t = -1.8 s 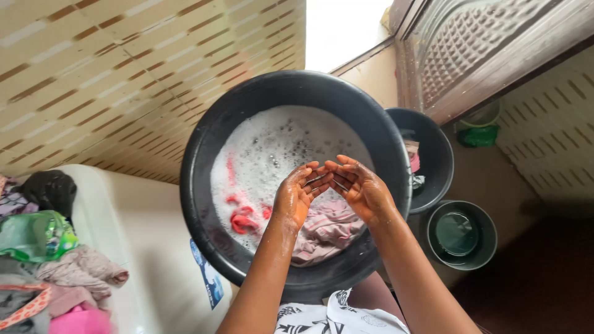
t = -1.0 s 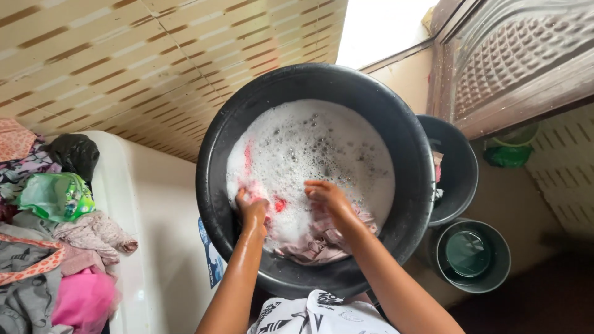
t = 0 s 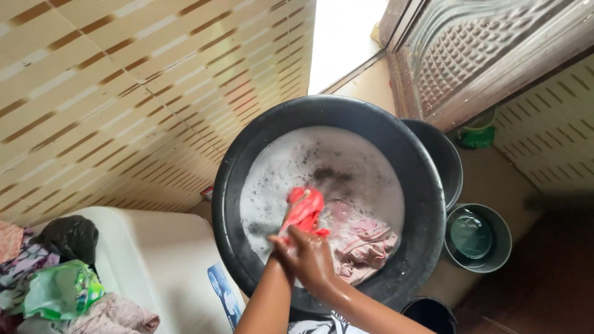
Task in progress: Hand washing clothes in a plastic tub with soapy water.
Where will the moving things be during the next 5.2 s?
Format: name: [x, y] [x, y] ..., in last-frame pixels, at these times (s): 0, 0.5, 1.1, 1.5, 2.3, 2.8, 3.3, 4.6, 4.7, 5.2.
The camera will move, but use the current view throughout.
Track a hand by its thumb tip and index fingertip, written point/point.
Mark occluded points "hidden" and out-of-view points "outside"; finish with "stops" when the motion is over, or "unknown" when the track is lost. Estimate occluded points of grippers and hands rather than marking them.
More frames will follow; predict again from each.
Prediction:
red garment with teal print: [303, 212] [304, 212] [325, 200] [310, 193] [330, 216] [318, 214] [322, 235] [347, 222] [325, 222] [325, 216]
left hand: [300, 199]/[314, 195] [296, 197]/[296, 187] [270, 199]/[251, 195] [297, 199]/[306, 201] [293, 200]/[305, 202] [281, 225]/[280, 223] [288, 209]/[288, 207] [282, 208]/[298, 209] [284, 202]/[300, 204] [282, 194]/[295, 197]
right hand: [280, 231]/[296, 224] [302, 216]/[304, 225] [364, 205]/[365, 211] [324, 204]/[330, 186] [347, 187]/[352, 194] [363, 227]/[367, 224] [308, 200]/[309, 198] [298, 218]/[297, 215] [306, 192]/[316, 204] [344, 206]/[338, 189]

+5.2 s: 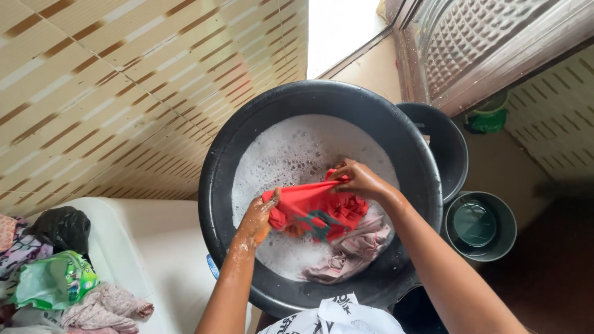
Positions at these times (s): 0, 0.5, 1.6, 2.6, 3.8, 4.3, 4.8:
red garment with teal print: [314, 209] [331, 206] [321, 213] [321, 212] [328, 214] [314, 220] [322, 211]
left hand: [271, 188]/[285, 190] [295, 197]/[306, 202] [308, 201]/[319, 204] [295, 220]/[293, 205] [305, 198]/[314, 206] [292, 199]/[295, 213] [284, 208]/[289, 195]
right hand: [336, 197]/[330, 180] [282, 222]/[294, 224] [307, 202]/[310, 207] [338, 200]/[332, 200] [279, 242]/[297, 241] [311, 189]/[324, 207] [363, 176]/[363, 197]

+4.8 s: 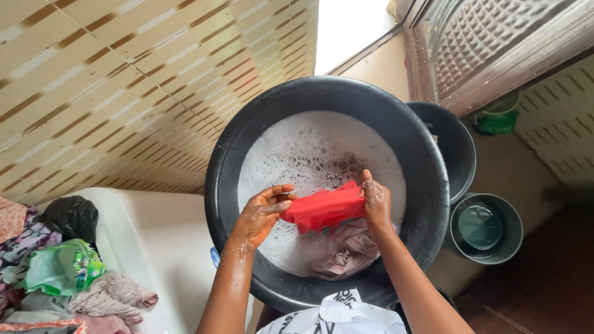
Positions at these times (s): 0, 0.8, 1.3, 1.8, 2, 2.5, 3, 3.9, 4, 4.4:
red garment with teal print: [324, 207] [336, 210] [314, 215] [310, 216] [307, 209] [305, 188] [304, 174] [300, 202] [305, 199] [299, 197]
left hand: [287, 202]/[292, 188] [327, 196]/[309, 193] [273, 210]/[273, 211] [279, 200]/[284, 198] [276, 196]/[276, 197] [234, 179]/[239, 170] [215, 174]/[221, 165] [233, 177]/[231, 175] [237, 178]/[234, 175] [223, 176]/[222, 176]
right hand: [367, 174]/[366, 195] [335, 264]/[327, 263] [333, 226]/[334, 221] [340, 209]/[332, 197] [337, 198]/[334, 193] [376, 190]/[377, 178] [379, 157]/[372, 161] [362, 219]/[367, 216] [364, 203]/[371, 204] [374, 214]/[373, 203]

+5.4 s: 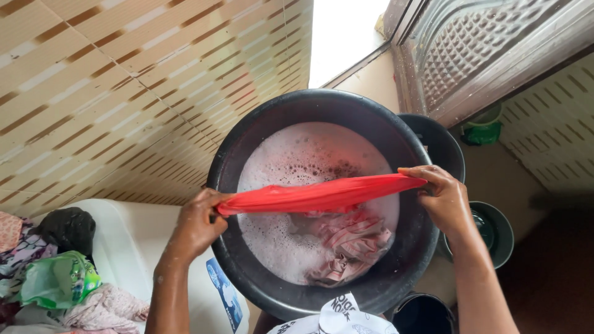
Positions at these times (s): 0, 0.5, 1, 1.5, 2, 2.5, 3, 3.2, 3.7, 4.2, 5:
red garment with teal print: [316, 196] [321, 215] [311, 200] [317, 211] [319, 171] [314, 177] [315, 205] [316, 185] [329, 219] [331, 214] [353, 202]
left hand: [222, 211]/[231, 197] [243, 241]/[238, 236] [280, 188]/[272, 182] [276, 185]/[281, 176] [251, 153]/[261, 161] [251, 158]/[277, 162] [272, 198]/[276, 198] [255, 178]/[262, 180] [273, 220]/[270, 214] [322, 226]/[318, 222] [316, 225]/[309, 209]
right hand: [421, 200]/[403, 170] [412, 181]/[409, 180] [329, 178]/[336, 172] [344, 176]/[347, 176] [390, 140]/[389, 139] [379, 161]/[371, 152] [357, 186]/[353, 192] [387, 164]/[373, 164] [390, 205]/[386, 196] [344, 210]/[338, 196] [318, 206]/[307, 198]

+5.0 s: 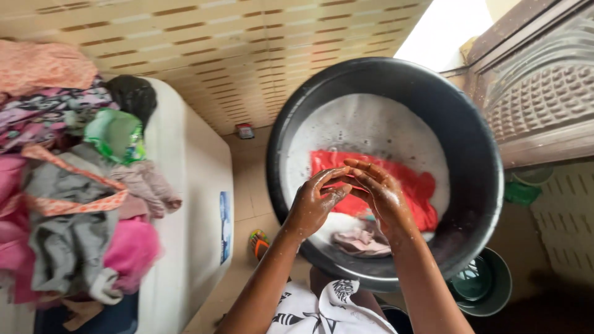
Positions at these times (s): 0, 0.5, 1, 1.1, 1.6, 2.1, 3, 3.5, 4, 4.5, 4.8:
left hand: [347, 188]/[347, 173] [229, 140]/[239, 130] [105, 123]/[121, 116] [124, 128]/[135, 123] [142, 133]/[151, 128] [141, 129]/[148, 122] [307, 150]/[310, 146] [314, 180]/[307, 179] [320, 179]/[319, 175] [332, 185]/[334, 183] [333, 187]/[334, 186]
right hand: [356, 174]/[347, 164] [268, 121]/[256, 119] [179, 121]/[173, 114] [176, 138]/[173, 134] [180, 147]/[181, 146] [179, 126]/[181, 123] [347, 155]/[346, 151] [353, 181]/[345, 180] [406, 205]/[404, 202] [367, 190]/[369, 184] [363, 187]/[368, 186]

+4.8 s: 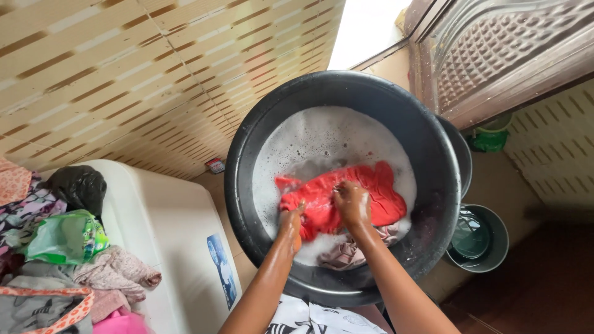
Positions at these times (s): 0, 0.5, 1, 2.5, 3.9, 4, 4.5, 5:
red garment with teal print: [336, 198] [338, 195] [339, 206] [333, 189] [355, 187] [342, 201] [345, 194] [353, 185]
left hand: [311, 203]/[311, 201] [316, 204]/[320, 197] [303, 190]/[321, 182] [333, 178]/[342, 173] [320, 188]/[336, 182] [322, 186]/[336, 183] [316, 190]/[322, 201] [302, 194]/[306, 192]
right hand: [336, 192]/[340, 189] [331, 222]/[331, 210] [349, 178]/[339, 168] [339, 175]/[341, 176] [320, 192]/[322, 199] [330, 178]/[333, 193] [308, 198]/[308, 201] [381, 158]/[387, 175]

